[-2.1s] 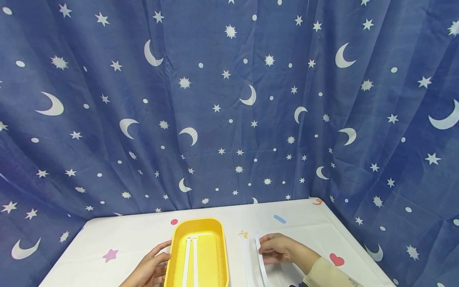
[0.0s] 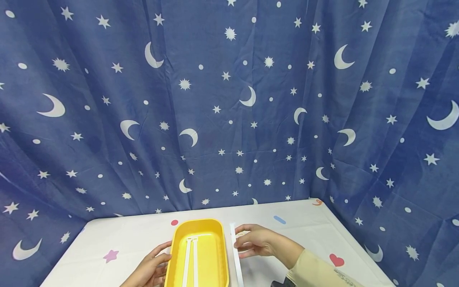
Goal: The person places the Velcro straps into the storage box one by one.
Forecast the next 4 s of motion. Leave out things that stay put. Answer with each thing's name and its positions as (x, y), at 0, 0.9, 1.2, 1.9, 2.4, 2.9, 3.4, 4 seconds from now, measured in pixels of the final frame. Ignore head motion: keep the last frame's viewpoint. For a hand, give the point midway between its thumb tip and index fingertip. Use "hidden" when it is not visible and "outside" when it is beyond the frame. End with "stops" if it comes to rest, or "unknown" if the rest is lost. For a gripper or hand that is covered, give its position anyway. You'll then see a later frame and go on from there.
white Velcro strap: (237, 257) (217, 257) (212, 258) (203, 260) (200, 263) (199, 264) stops
right hand: (232, 240) (214, 245) (210, 245) (203, 250) (201, 252) (200, 255) stops

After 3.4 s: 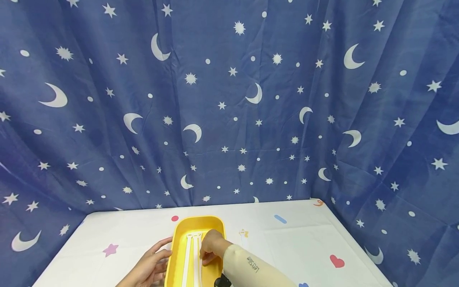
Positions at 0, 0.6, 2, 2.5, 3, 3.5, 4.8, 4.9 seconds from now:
right hand: (200, 256) (200, 255) (220, 214) (246, 224) (247, 245) (245, 249) stops

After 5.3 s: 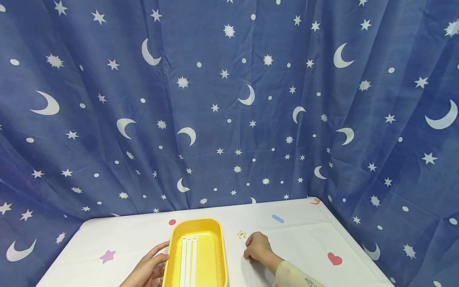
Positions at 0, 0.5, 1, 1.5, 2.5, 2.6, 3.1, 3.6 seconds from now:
white Velcro strap: (244, 261) (245, 261) (243, 262) (240, 261) (221, 257) (218, 258) (207, 259) (201, 261)
right hand: (246, 252) (245, 251) (244, 250) (238, 250) (219, 248) (217, 249) (206, 251) (200, 253)

